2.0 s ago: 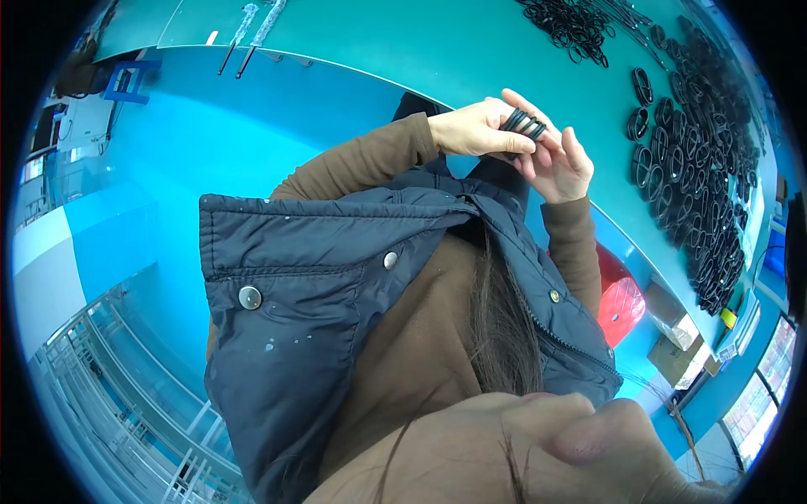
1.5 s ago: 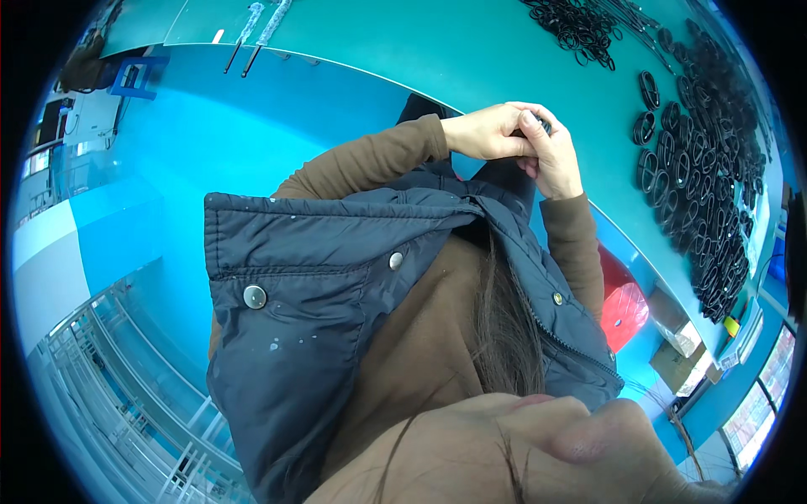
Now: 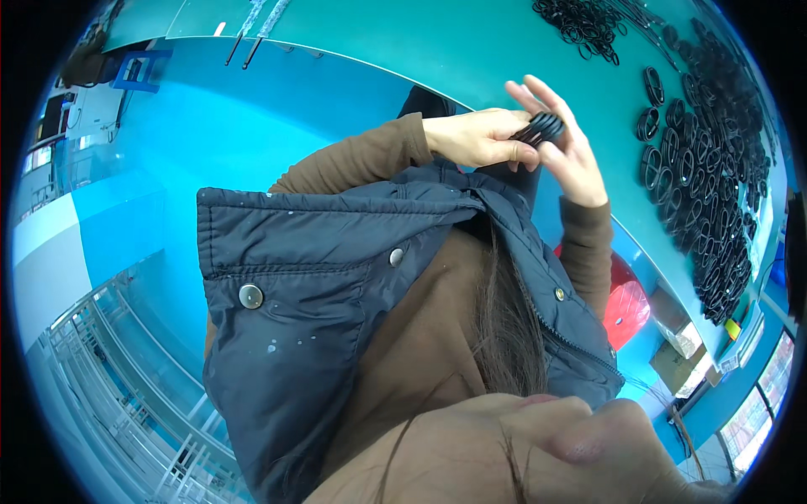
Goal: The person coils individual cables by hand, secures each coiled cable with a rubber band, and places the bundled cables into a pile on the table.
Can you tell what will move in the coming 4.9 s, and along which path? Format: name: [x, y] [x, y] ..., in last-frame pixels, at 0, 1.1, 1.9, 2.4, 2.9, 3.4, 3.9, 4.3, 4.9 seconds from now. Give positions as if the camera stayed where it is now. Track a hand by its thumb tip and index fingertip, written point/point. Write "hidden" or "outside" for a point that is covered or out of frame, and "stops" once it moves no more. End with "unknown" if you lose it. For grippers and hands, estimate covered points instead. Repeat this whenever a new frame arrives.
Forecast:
black cable: [538, 130] [534, 128] [527, 122] [516, 32] [543, 57] [553, 95] [533, 47] [559, 89] [557, 93]
black rubber band: hidden hidden hidden [565, 63] [554, 91] [543, 104] hidden hidden hidden
left hand: [536, 157]/[532, 162] [529, 156]/[525, 161] [515, 147]/[509, 154] [531, 61]/[532, 70] [542, 76]/[541, 80] [545, 112]/[543, 104] [542, 79]/[549, 85] [549, 119]/[555, 120] [545, 108]/[556, 108]
right hand: [534, 135]/[528, 91] [520, 125]/[522, 90] [517, 111]/[512, 93] [572, 67]/[569, 70] [569, 109]/[557, 95] [560, 104]/[552, 74] [590, 104]/[573, 87] [543, 84]/[539, 66] [550, 78]/[540, 69]

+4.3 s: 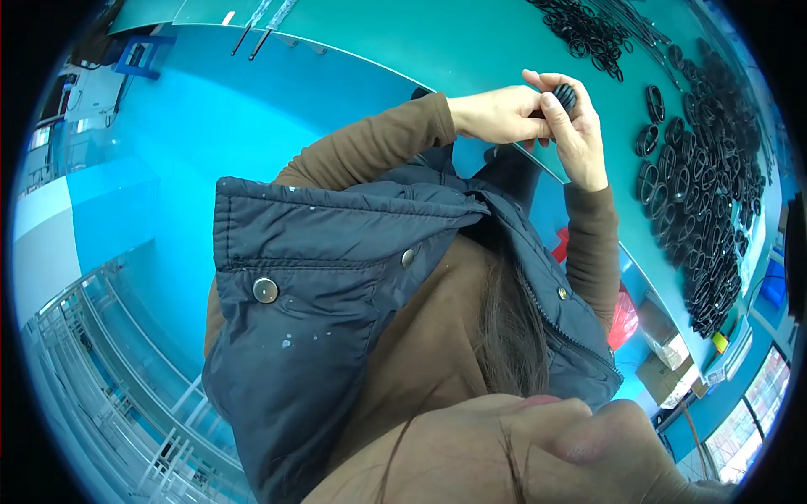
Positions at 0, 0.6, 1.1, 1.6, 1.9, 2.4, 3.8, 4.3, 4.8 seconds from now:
black cable: [560, 101] [559, 104] [557, 103] [548, 100] [543, 100] [539, 103] [548, 115] [548, 116] [564, 122]
left hand: [548, 130]/[555, 131] [546, 119]/[556, 119] [547, 111]/[555, 113] [544, 113]/[556, 111] [541, 113]/[553, 115] [538, 119]/[546, 122] [539, 127]/[535, 133] [536, 134]/[541, 135] [546, 136]/[555, 134]
right hand: [546, 95]/[542, 77] [553, 89]/[543, 80] [553, 87]/[542, 82] [549, 92]/[543, 86] [554, 105]/[553, 98] [557, 98]/[559, 92] [557, 107]/[547, 85] [541, 114]/[534, 87] [563, 114]/[554, 92]

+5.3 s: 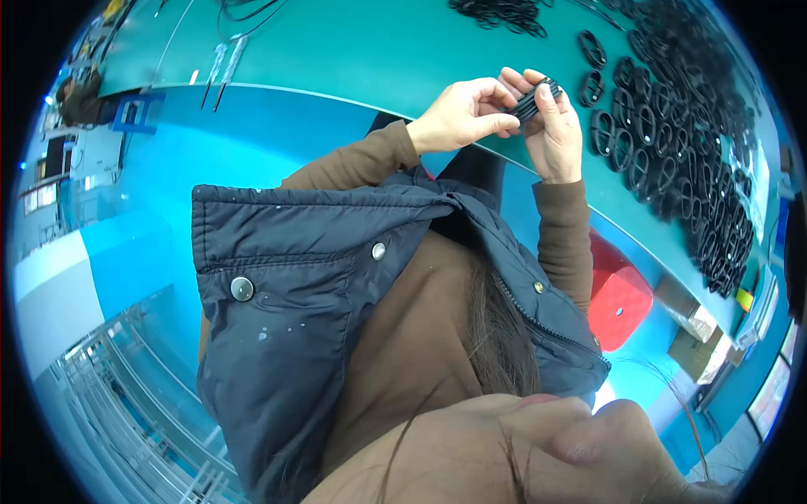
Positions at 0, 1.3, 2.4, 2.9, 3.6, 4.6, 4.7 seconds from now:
black cable: [535, 101] [735, 118] hidden hidden hidden hidden hidden
black cable: hidden hidden outside outside [471, 52] [406, 119] [408, 121]
left hand: [510, 124]/[516, 110] outside outside outside outside [379, 16]/[418, 29] [386, 17]/[428, 31]
right hand: [541, 90]/[530, 73] [757, 123]/[755, 109] unknown

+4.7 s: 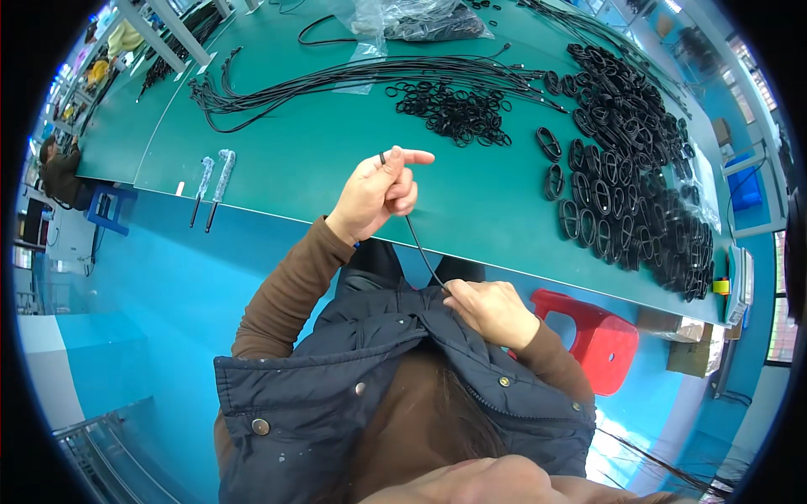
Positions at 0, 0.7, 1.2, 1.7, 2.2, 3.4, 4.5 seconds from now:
black cable: [420, 248] [422, 220] [441, 250] [418, 206] [418, 224] [433, 229] [441, 218]
left hand: [396, 149]/[430, 161] [433, 204]/[472, 216] [450, 250]/[468, 246] [431, 194]/[453, 178] [428, 210]/[462, 206] [439, 242]/[462, 219] [448, 227]/[466, 221]
right hand: [456, 299]/[456, 291] [447, 237]/[440, 231] [468, 224]/[466, 220] [454, 291]/[450, 284] [459, 252]/[452, 252] [485, 202]/[487, 197] [462, 206]/[455, 188]

